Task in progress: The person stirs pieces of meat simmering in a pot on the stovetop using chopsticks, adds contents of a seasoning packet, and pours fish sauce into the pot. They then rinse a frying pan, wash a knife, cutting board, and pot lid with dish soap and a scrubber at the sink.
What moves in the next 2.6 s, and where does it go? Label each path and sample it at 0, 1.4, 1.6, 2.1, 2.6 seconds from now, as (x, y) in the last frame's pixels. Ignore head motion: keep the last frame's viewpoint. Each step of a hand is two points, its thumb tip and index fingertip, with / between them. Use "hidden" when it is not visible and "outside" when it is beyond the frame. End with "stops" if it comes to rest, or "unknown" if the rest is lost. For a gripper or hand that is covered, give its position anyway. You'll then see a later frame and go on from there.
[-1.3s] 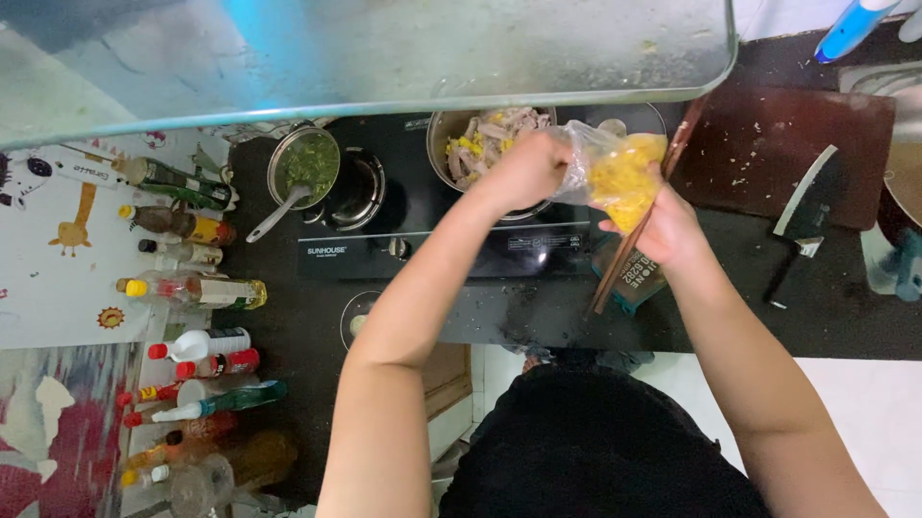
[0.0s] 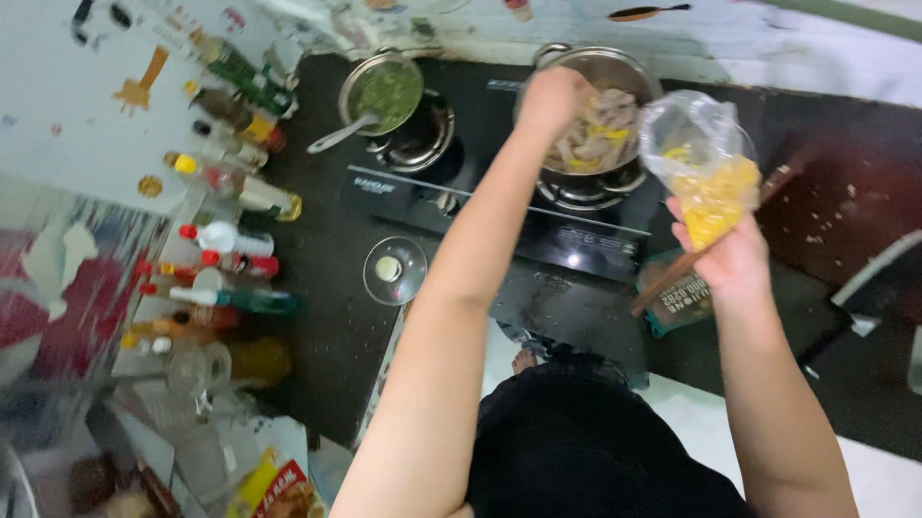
clear plastic bag of yellow seasoning: (703, 170) (307, 349) (311, 372) (305, 352) (285, 320)
pair of wooden chopsticks: (716, 240) (427, 274) (483, 282) (714, 351) (801, 250)
left hand: (588, 86)/(590, 82) (296, 344)/(294, 334) (303, 372)/(282, 365) (337, 330)/(313, 313) (424, 308)/(408, 291)
right hand: (736, 190)/(698, 179) (429, 288)/(428, 278) (489, 290)/(486, 269) (705, 380)/(718, 362) (770, 294)/(794, 283)

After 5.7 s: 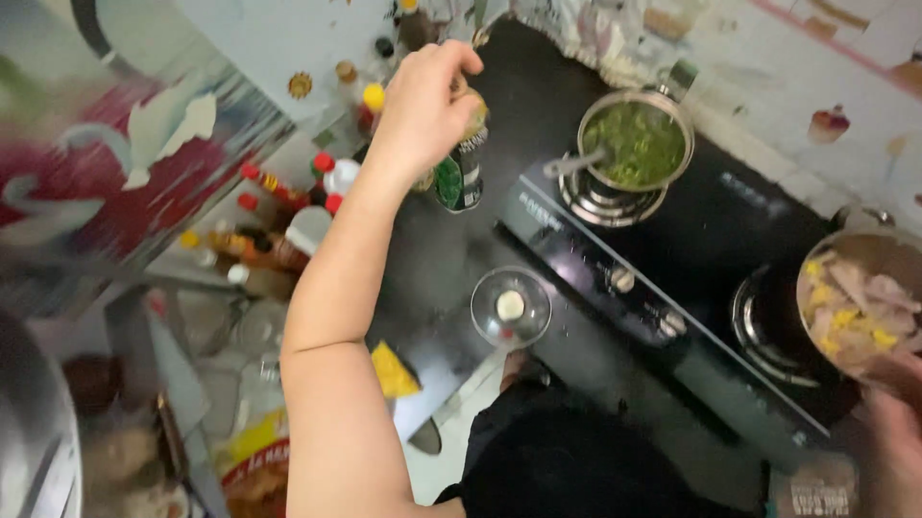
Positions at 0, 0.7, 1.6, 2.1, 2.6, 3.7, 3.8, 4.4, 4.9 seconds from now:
sauce bottle with green and black label: (460, 155) (641, 472) (756, 468) (763, 467) (765, 461) (801, 410) (802, 412) (820, 416) (805, 409)
small tan bottle cap: (461, 86) (650, 466) outside outside outside outside outside outside outside
left hand: (472, 99)/(468, 70) outside/(656, 451) outside/(764, 444) outside/(771, 436) (770, 514)/(770, 435) (756, 432)/(780, 361) (757, 433)/(781, 361) (782, 437)/(799, 370) (771, 428)/(784, 359)
right hand: (809, 378)/(832, 352) (614, 510)/(648, 422) (854, 512)/outside outside/(898, 512) outside outside outside outside outside

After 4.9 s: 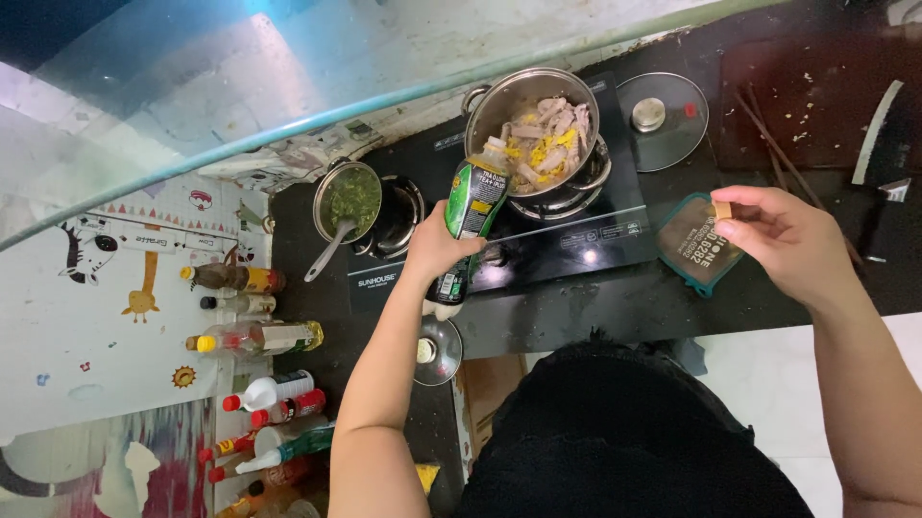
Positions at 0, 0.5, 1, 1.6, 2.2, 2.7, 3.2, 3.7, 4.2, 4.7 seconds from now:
sauce bottle with green and black label: (470, 219) (468, 221) (469, 220) (482, 231) (492, 242) (410, 312) (345, 387) (324, 411) (317, 419) (292, 434)
small tan bottle cap: (722, 210) (718, 212) (684, 211) (673, 213) (487, 193) (359, 300) (247, 409) (216, 448) (242, 430) (187, 468)
left hand: (482, 243)/(455, 202) (481, 246)/(454, 208) (488, 250)/(459, 208) (497, 256)/(472, 213) (518, 272)/(485, 220) (458, 332)/(417, 284) (415, 392)/(366, 349) (399, 411)/(355, 368) (395, 417)/(353, 374) (380, 424)/(332, 389)
right hand: (721, 228)/(719, 199) (719, 229)/(717, 199) (694, 225)/(689, 195) (687, 226)/(683, 196) (544, 189)/(517, 163) (454, 257)/(433, 238) (377, 323)/(350, 317) (354, 347)/(329, 344) (345, 351)/(350, 327) (310, 369)/(300, 348)

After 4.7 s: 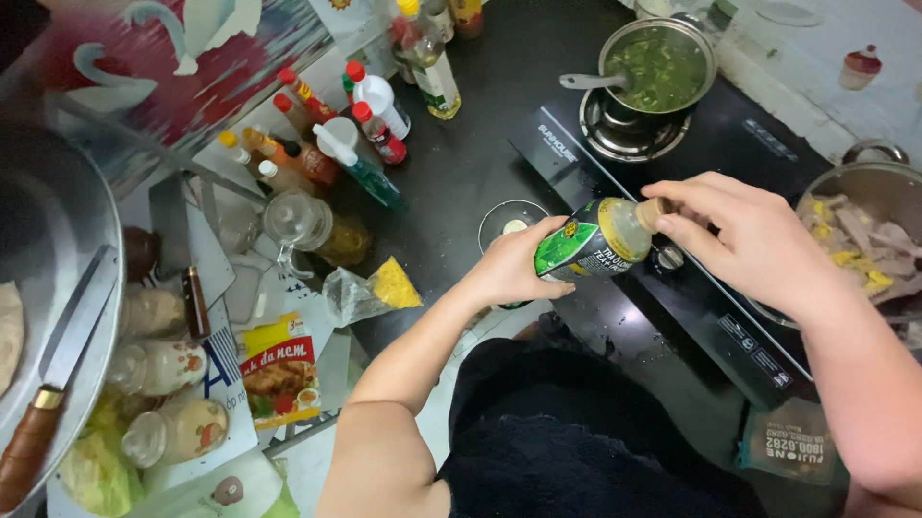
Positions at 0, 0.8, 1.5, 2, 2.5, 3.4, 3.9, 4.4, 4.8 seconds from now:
sauce bottle with green and black label: (591, 242) (568, 214) (534, 65) (528, 46) (528, 41) (533, 48) stops
small tan bottle cap: (657, 213) (612, 170) outside (530, 2) stops
left hand: (568, 291)/(567, 218) (558, 260)/(554, 192) (553, 100)/(514, 63) (546, 78)/(505, 55) (552, 65)/(498, 48) (568, 94)/(555, 83) (619, 268)/(622, 261) (739, 446)/(759, 437) outside
right hand: (658, 221)/(656, 187) (620, 193)/(622, 166) (742, 263)/(761, 214) unknown

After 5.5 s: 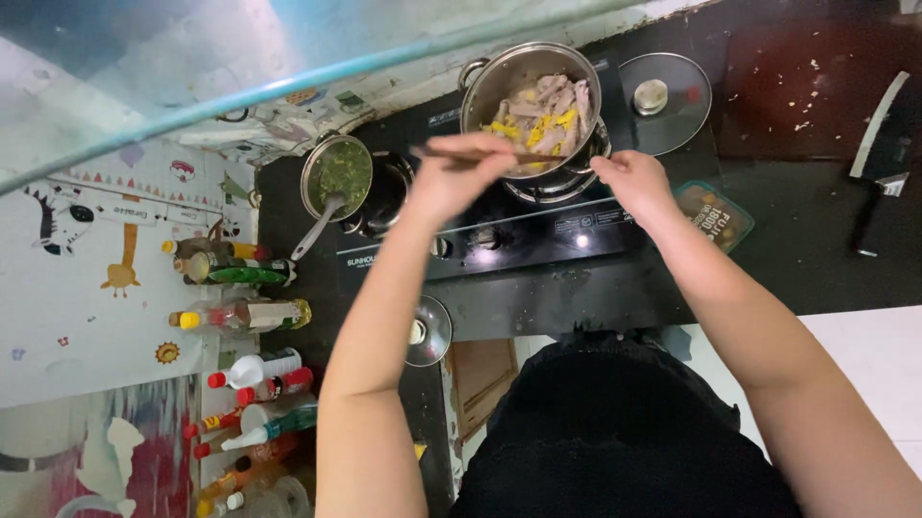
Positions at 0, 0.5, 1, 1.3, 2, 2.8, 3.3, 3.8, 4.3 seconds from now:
pair of wooden chopsticks: (487, 155) (493, 138) (432, 128) (455, 144) (515, 187) (403, 174) (442, 155) (476, 138) (507, 167)
left hand: (511, 161)/(514, 152) (508, 132)/(506, 120) (442, 109)/(445, 128) (464, 125)/(475, 129) (520, 202)/(536, 192) (430, 141)/(439, 140) (409, 140)/(409, 131) (486, 125)/(497, 124) (534, 166)/(538, 162)
right hand: (596, 162)/(605, 162) (588, 158)/(593, 168) (601, 154)/(608, 147) (603, 156)/(610, 147) (603, 155)/(616, 153) (612, 163)/(623, 143) (603, 165)/(611, 142) (605, 167)/(613, 146) (606, 166)/(608, 160)

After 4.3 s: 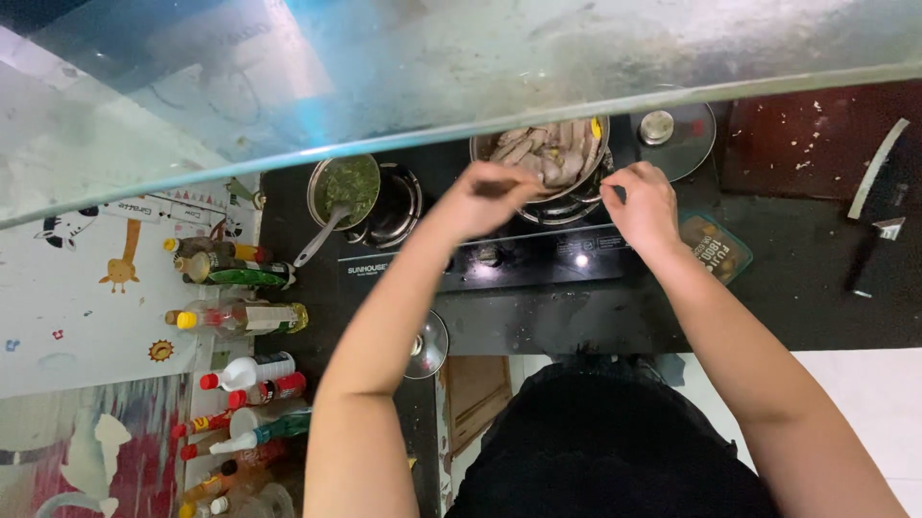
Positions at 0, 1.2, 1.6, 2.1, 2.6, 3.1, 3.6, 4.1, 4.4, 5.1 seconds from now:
pair of wooden chopsticks: (511, 187) hidden (456, 176) (533, 208) (510, 167) (531, 176) (445, 160) (458, 178) (459, 180) (465, 185)
left hand: (538, 188)/(542, 184) (466, 132)/(469, 124) (468, 172)/(478, 167) (539, 230)/(539, 220) (526, 165)/(531, 163) (550, 165)/(561, 154) (462, 143)/(457, 147) (484, 159)/(493, 152) (491, 164)/(493, 161) (506, 170)/(510, 160)

